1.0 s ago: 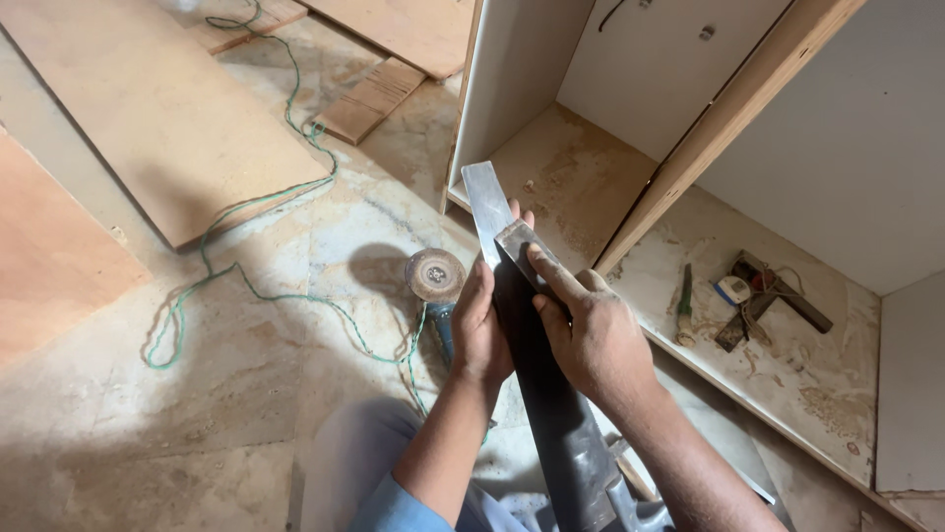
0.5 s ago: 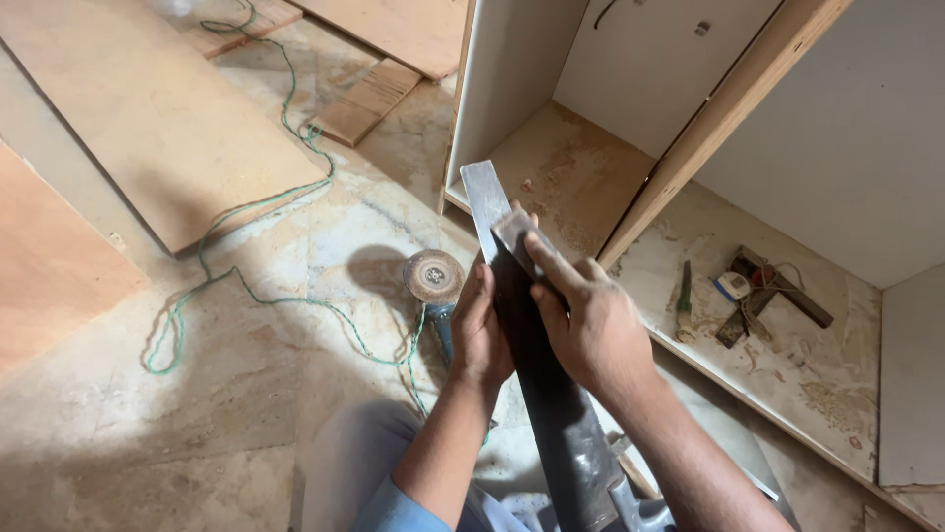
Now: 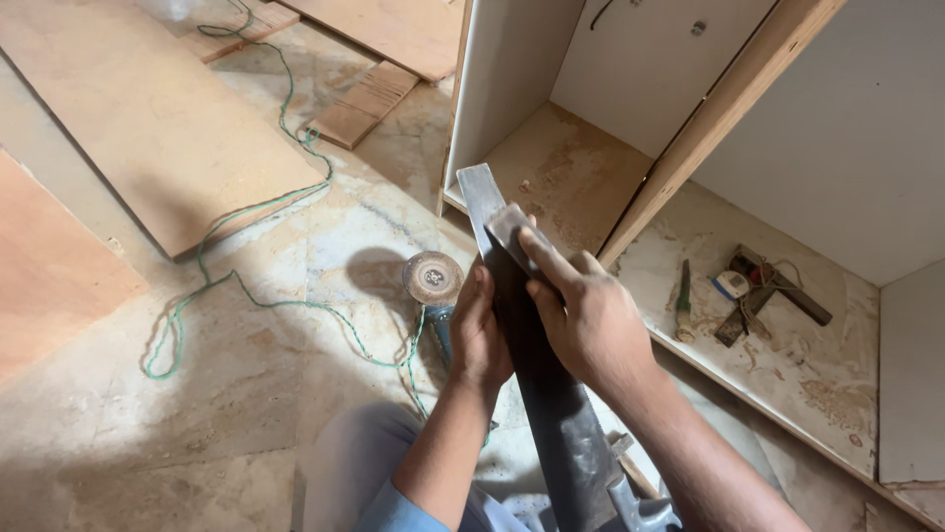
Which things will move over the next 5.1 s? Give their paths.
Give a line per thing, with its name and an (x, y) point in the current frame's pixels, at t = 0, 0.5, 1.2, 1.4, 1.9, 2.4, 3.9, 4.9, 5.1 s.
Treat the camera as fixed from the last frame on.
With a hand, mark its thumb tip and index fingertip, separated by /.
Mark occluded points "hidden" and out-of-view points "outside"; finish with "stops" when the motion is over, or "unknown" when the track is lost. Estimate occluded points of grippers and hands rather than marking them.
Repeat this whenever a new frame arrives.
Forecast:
rectangular sharpening stone: (524, 245) (525, 250) (530, 229) (529, 260) (532, 228) (530, 236) (523, 240) (515, 207) (518, 225)
left hand: (474, 265)/(507, 218) (474, 268)/(507, 221) (479, 266)/(507, 233) (482, 264)/(504, 235) (485, 270)/(504, 238) (489, 265)/(506, 236) (493, 264)/(509, 228) stops
right hand: (537, 292)/(530, 235) (538, 294)/(528, 238) (542, 275)/(538, 220) (537, 299)/(530, 244) (540, 272)/(534, 217) (544, 280)/(535, 226) (537, 281)/(529, 223) (529, 247)/(519, 192) (533, 261)/(520, 203)

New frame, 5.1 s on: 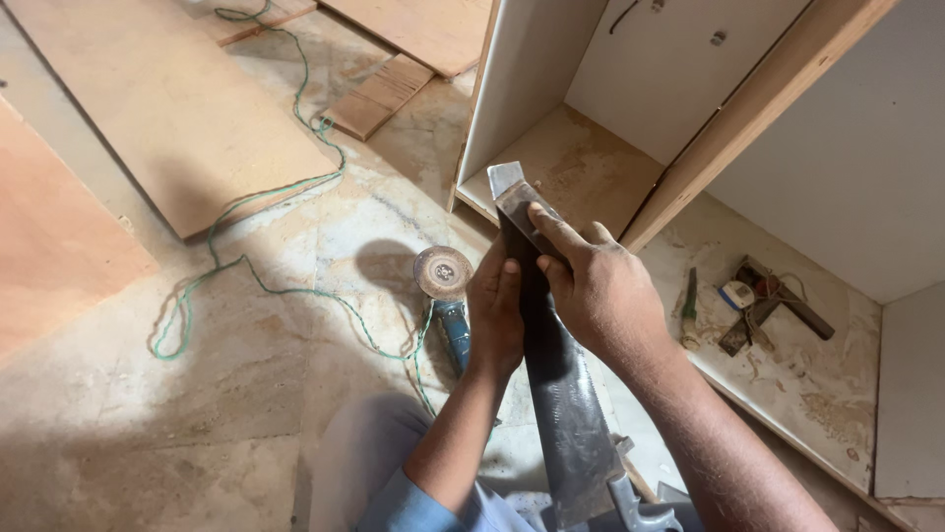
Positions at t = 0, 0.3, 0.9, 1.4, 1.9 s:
rectangular sharpening stone: (534, 220) (534, 211) (527, 212) (521, 208) (529, 186)
right hand: (548, 257)/(537, 199) (548, 246)/(537, 188) (542, 247)/(528, 192) (532, 245)/(520, 192) (542, 211)/(536, 165)

